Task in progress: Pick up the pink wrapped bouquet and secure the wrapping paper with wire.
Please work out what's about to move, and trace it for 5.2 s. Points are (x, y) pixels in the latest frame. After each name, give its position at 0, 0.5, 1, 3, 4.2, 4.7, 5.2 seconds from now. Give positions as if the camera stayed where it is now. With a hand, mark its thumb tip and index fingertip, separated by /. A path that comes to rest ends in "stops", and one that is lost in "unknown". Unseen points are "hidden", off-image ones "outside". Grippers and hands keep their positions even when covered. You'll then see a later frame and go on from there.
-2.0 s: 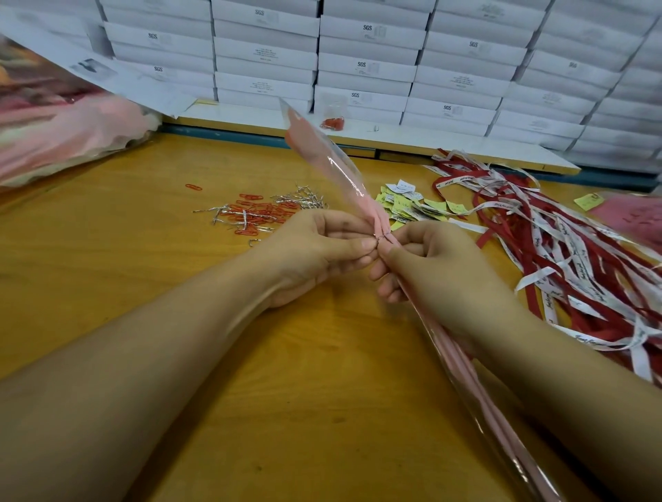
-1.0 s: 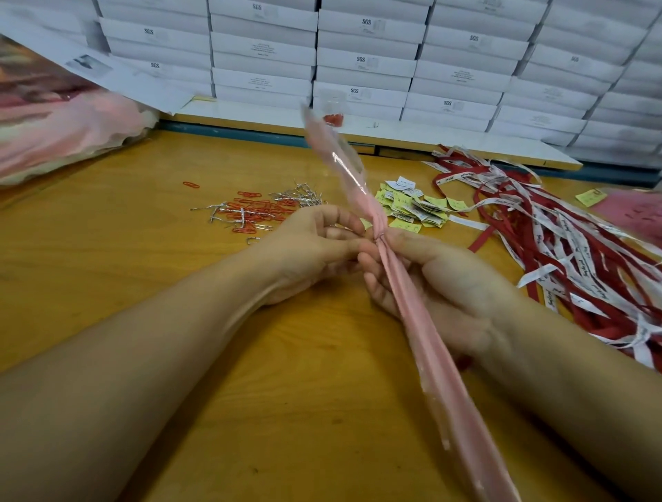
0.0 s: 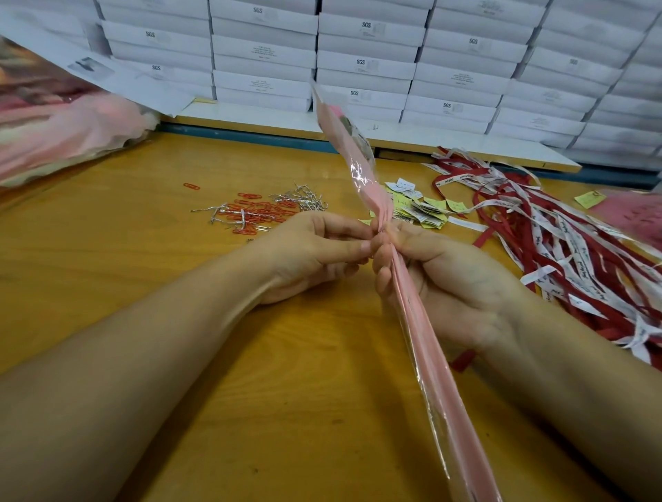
left hand: (373, 252)/(389, 242) (376, 251)/(375, 252) (376, 250)/(378, 252) (366, 225)/(376, 243) (374, 239)/(375, 253) (385, 248)/(393, 259) (388, 263)/(417, 286)
right hand: (375, 229)/(363, 222) (375, 238)/(363, 232) (378, 240)/(367, 233) (385, 226)/(377, 222) (374, 234)/(369, 237) (382, 235)/(373, 224) (381, 242)/(378, 232)

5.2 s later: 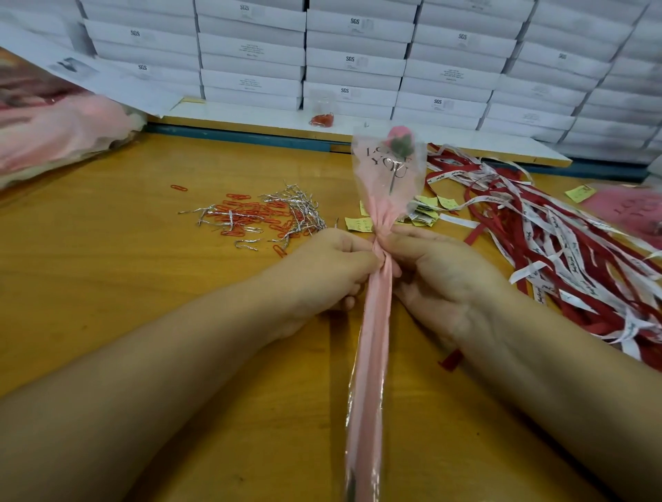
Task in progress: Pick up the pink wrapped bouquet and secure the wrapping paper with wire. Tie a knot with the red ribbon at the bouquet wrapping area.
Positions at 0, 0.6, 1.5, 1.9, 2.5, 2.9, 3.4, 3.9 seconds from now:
pink wrapped rose bouquet: (382, 259) (366, 262) (360, 267) (360, 268) (373, 259) (373, 263) (402, 262) (392, 278)
red satin ribbon: hidden hidden (515, 244) (526, 223) (397, 256) (388, 262) (400, 285) (358, 253)
left hand: (375, 260)/(404, 283) (368, 236)/(380, 250) (366, 252)/(373, 253) (366, 255)/(374, 252) (384, 247)/(394, 244) (386, 246)/(396, 239) (390, 256)/(392, 273) (293, 190)/(306, 192)
right hand: (368, 239)/(365, 229) (357, 254)/(358, 249) (503, 239)/(519, 244) (528, 206)/(525, 213) (401, 256)/(386, 257) (388, 247)/(375, 255) (381, 245)/(386, 252) (378, 263)/(390, 277)

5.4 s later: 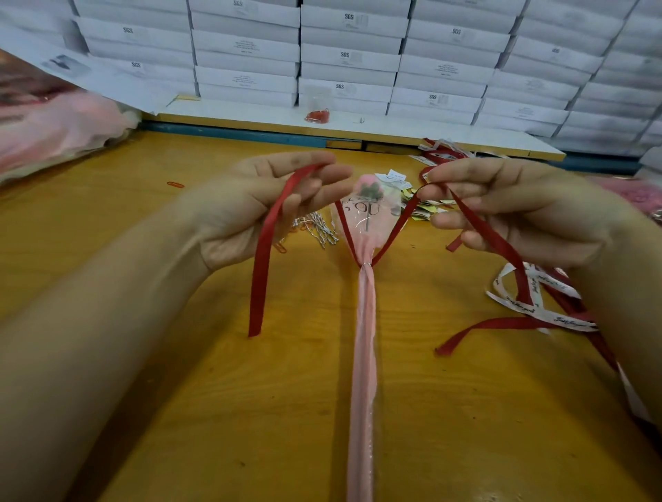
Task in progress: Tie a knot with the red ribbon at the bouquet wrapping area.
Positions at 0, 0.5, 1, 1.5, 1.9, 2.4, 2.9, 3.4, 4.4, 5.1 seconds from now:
red satin ribbon: (374, 261) (371, 264) (368, 264) (363, 263) (375, 263) (358, 231) (359, 213) (349, 219) (348, 197) (353, 214)
right hand: (466, 207)/(432, 177) (435, 158)/(416, 179) (398, 183)/(396, 183) (377, 191)/(370, 197) (360, 211)/(367, 218) (353, 216)/(348, 196) (371, 198)/(365, 204) (376, 223)/(376, 201) (404, 178)/(421, 215) (352, 198)/(347, 211)

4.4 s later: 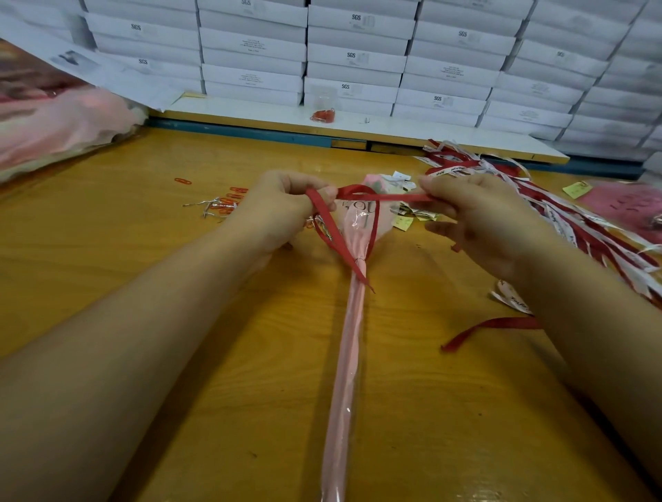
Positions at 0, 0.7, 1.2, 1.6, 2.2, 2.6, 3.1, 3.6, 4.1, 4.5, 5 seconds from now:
pink wrapped rose bouquet: (358, 269) (358, 269) (358, 269) (353, 258) (361, 252) (386, 263) (382, 261) (385, 268) (386, 268) (371, 264) (380, 262)
red satin ribbon: (357, 196) (361, 213) (357, 202) (357, 207) (361, 238) (380, 251) (377, 249) (373, 254) (376, 256) (373, 253) (379, 250)
left hand: (337, 191)/(348, 206) (361, 194)/(372, 202) (338, 196)/(350, 201) (294, 179)/(304, 169) (281, 198)/(304, 194) (300, 214)/(326, 208) (346, 189)/(346, 210) (364, 235)/(361, 246) (369, 244)/(367, 248) (350, 232)/(356, 254) (353, 214)/(345, 253)
right hand: (412, 178)/(429, 215) (361, 197)/(355, 210) (386, 198)/(386, 220) (401, 203)/(398, 213) (409, 214)/(414, 226) (406, 233)/(423, 248) (388, 223)/(399, 249) (371, 255)/(381, 271) (377, 245)/(397, 271) (377, 253)/(378, 274) (386, 246)/(393, 271)

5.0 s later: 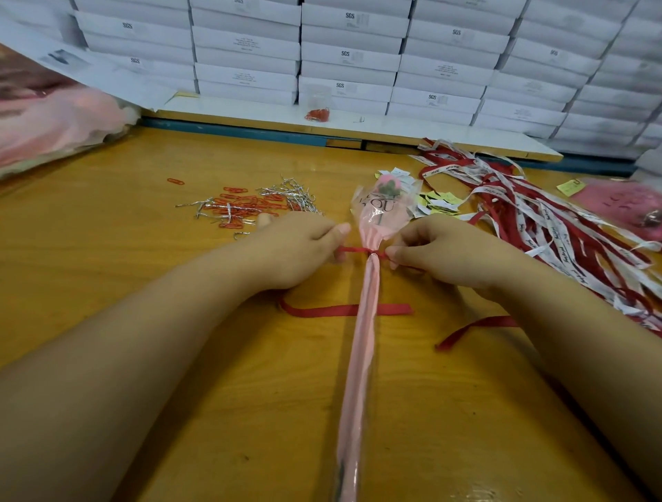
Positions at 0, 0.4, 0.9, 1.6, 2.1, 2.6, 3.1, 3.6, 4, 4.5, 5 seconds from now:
pink wrapped rose bouquet: (373, 264) (373, 262) (372, 265) (383, 273) (368, 279) (377, 286) (367, 279) (350, 267) (346, 268) (355, 271) (357, 272)
red satin ribbon: (372, 252) (371, 250) (379, 243) (378, 262) (368, 268) (377, 262) (369, 249) (358, 234) (350, 243) (352, 248) (351, 250)
left hand: (346, 216)/(339, 255) (354, 232)/(352, 251) (383, 239)/(398, 248) (370, 240)/(392, 228) (373, 239)/(391, 219) (372, 266)/(400, 264) (379, 250)/(389, 221) (364, 231)/(367, 229) (357, 225)/(357, 227) (361, 232)/(356, 233) (360, 224)/(361, 235)
right hand: (379, 247)/(387, 273) (382, 247)/(381, 263) (378, 254)/(380, 266) (401, 246)/(418, 275) (399, 242)/(396, 258) (366, 213)/(368, 219) (372, 217)/(369, 215) (383, 238)/(375, 232) (371, 252)/(382, 257) (362, 252)/(349, 253) (359, 259)/(356, 258)

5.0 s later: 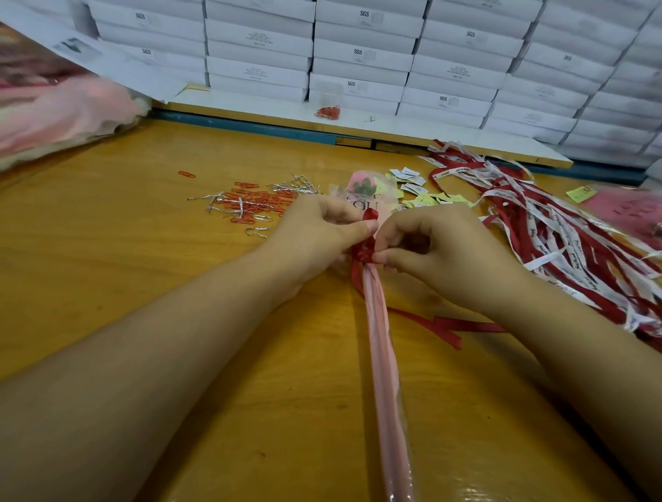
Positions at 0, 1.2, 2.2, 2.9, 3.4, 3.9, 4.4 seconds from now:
red satin ribbon: (365, 248) (374, 243) (371, 248) (369, 249) (379, 246) (377, 251) (359, 244)
left hand: (375, 223)/(375, 233) (362, 249)/(376, 236) (358, 245)/(376, 241) (317, 239)/(337, 246) (383, 226)/(391, 220) (376, 243)/(383, 241) (327, 240)/(349, 224)
right hand: (373, 257)/(370, 257) (376, 253)/(380, 250) (375, 232)/(371, 239) (400, 236)/(400, 247) (391, 232)/(388, 240) (409, 297)/(384, 250) (366, 247)/(366, 227)

